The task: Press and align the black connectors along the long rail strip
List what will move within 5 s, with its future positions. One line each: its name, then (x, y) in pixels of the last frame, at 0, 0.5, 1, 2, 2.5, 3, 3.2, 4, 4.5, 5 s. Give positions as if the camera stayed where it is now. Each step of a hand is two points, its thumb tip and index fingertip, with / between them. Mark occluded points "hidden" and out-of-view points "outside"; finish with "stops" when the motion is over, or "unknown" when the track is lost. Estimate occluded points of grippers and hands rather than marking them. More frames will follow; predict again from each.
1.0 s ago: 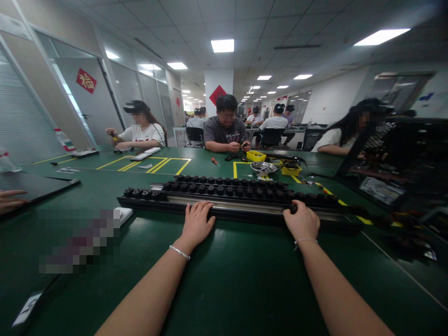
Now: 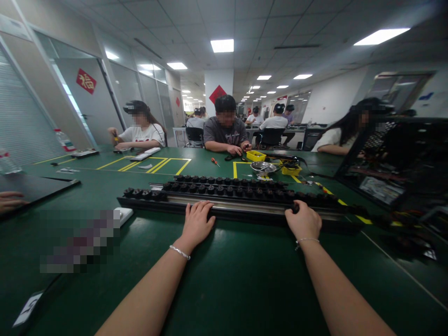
black rail connector block: (296, 208) (297, 208) (300, 210) (302, 210) (303, 210) (304, 210) (307, 210) (309, 211) (311, 211) (313, 211)
right hand: (291, 210)/(294, 203) (292, 210)/(297, 203) (292, 210)/(298, 206) (295, 210)/(303, 206) (296, 210)/(304, 206) (297, 210)/(306, 206) (300, 210)/(308, 207) (303, 210)/(311, 206) (305, 211)/(313, 207) (307, 210)/(315, 207)

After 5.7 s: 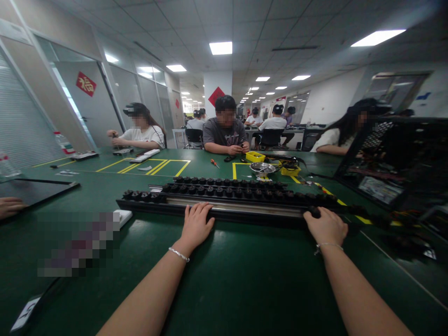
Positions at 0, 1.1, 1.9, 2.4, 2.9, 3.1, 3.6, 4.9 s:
black rail connector block: (315, 212) (319, 213) (321, 213) (323, 213) (324, 213) (324, 213) (325, 213) (333, 213)

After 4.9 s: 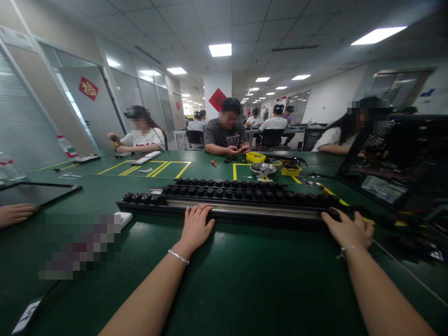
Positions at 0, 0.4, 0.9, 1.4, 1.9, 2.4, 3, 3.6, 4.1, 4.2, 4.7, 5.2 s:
black rail connector block: (335, 214) (335, 214) (337, 215) (342, 215) (345, 215) (347, 215) (352, 216) (354, 216) (358, 216) (359, 216) (362, 216) (367, 217)
right hand: (324, 210)/(333, 211) (323, 210)/(333, 211) (327, 211)/(335, 211) (331, 212)/(339, 212) (334, 213)/(341, 213) (335, 213)/(342, 214) (340, 213)/(347, 214) (342, 213)/(352, 214) (346, 214)/(356, 215) (347, 214)/(357, 215) (349, 214)/(360, 216) (354, 214)/(364, 216)

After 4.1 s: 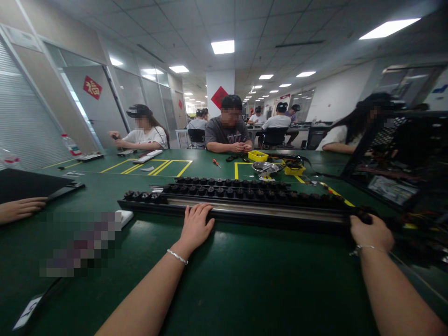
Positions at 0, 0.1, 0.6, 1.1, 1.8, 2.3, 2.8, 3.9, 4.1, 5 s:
black rail connector block: (365, 217) (365, 218) (368, 218) (374, 219) (383, 226) (389, 230) hidden hidden hidden hidden
left hand: (212, 219)/(213, 208) (212, 219)/(213, 208) (211, 219)/(213, 208) (211, 218)/(213, 208) (211, 219)/(212, 209) (210, 217)/(211, 207) (173, 200)/(163, 192) (167, 201)/(162, 194) (167, 201)/(163, 194) (167, 202)/(169, 199)
right hand: (351, 215)/(362, 216) (352, 215)/(363, 217) (355, 216)/(366, 217) (359, 216)/(371, 218) unknown

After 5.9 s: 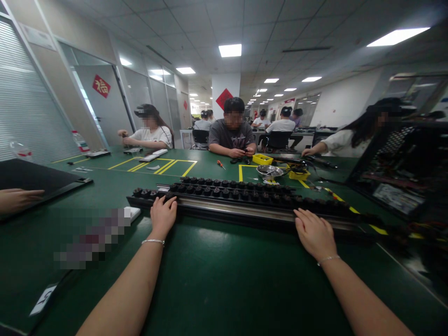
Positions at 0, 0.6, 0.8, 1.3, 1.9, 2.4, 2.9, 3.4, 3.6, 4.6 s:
black rail connector block: (169, 198) (170, 198) (170, 198) (172, 198) (172, 199) (173, 199) (173, 199) (175, 199) stops
left hand: (174, 202)/(174, 197) (175, 202)/(176, 198) (175, 202)/(176, 198) (176, 202)/(178, 198) (177, 202)/(178, 198) (177, 203)/(178, 198) (178, 203)/(179, 199) (179, 203)/(180, 199) (180, 203)/(181, 199) (183, 204)/(184, 199)

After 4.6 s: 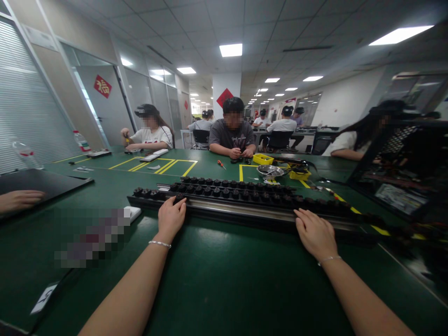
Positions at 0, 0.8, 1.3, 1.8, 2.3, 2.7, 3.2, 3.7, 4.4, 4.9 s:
black rail connector block: (178, 199) (180, 199) (181, 199) (182, 199) (184, 199) (186, 199) (187, 200) (188, 200) (190, 200) hidden
left hand: (183, 204)/(184, 199) (183, 204)/(184, 199) (186, 204)/(187, 200) (186, 204)/(187, 200) (188, 204)/(189, 200) (190, 205)/(191, 200) (192, 205)/(193, 201) stops

